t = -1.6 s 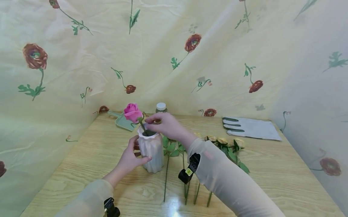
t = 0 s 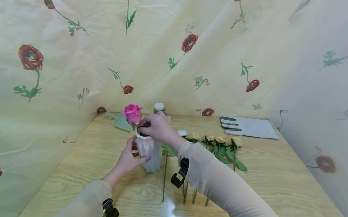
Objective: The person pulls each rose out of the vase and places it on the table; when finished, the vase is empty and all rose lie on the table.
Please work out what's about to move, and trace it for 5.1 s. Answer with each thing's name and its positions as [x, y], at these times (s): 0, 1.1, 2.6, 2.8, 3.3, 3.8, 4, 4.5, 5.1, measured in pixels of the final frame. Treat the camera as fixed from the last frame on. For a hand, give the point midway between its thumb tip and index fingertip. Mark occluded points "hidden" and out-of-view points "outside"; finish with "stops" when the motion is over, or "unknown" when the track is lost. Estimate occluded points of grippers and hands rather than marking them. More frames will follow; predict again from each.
pink rose: [133, 115] [152, 90] [201, 74] [215, 76] [238, 80] [257, 89] [263, 96] [267, 106] [262, 122]
right hand: [144, 129] [155, 109] [193, 89] [205, 88] [226, 89] [246, 98] [252, 104] [260, 117] [262, 133]

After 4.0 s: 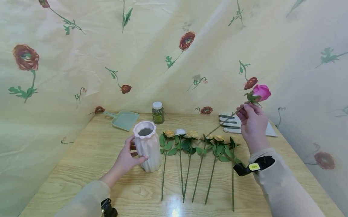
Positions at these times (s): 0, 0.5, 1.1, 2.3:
pink rose: [260, 94] [265, 104] [260, 120] hidden
right hand: [250, 102] [258, 115] [260, 131] unknown

